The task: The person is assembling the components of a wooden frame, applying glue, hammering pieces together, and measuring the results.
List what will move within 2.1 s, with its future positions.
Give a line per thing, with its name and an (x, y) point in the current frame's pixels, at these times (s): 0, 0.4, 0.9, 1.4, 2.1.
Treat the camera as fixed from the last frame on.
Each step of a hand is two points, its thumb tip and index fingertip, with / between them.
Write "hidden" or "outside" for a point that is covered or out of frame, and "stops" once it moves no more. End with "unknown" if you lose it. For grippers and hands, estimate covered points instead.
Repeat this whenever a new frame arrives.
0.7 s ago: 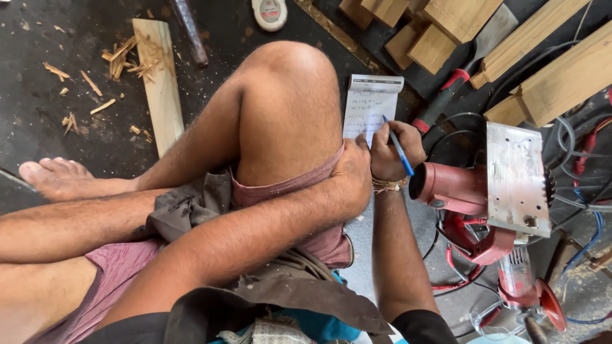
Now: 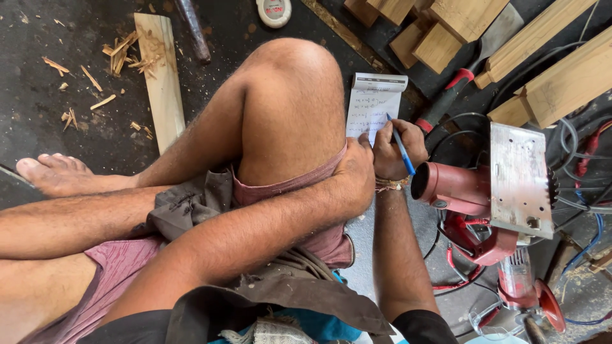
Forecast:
left hand: (343, 202)/(354, 172) (346, 197)/(358, 161) (365, 194)/(364, 190) (220, 145)/(196, 114) (205, 177)/(183, 143)

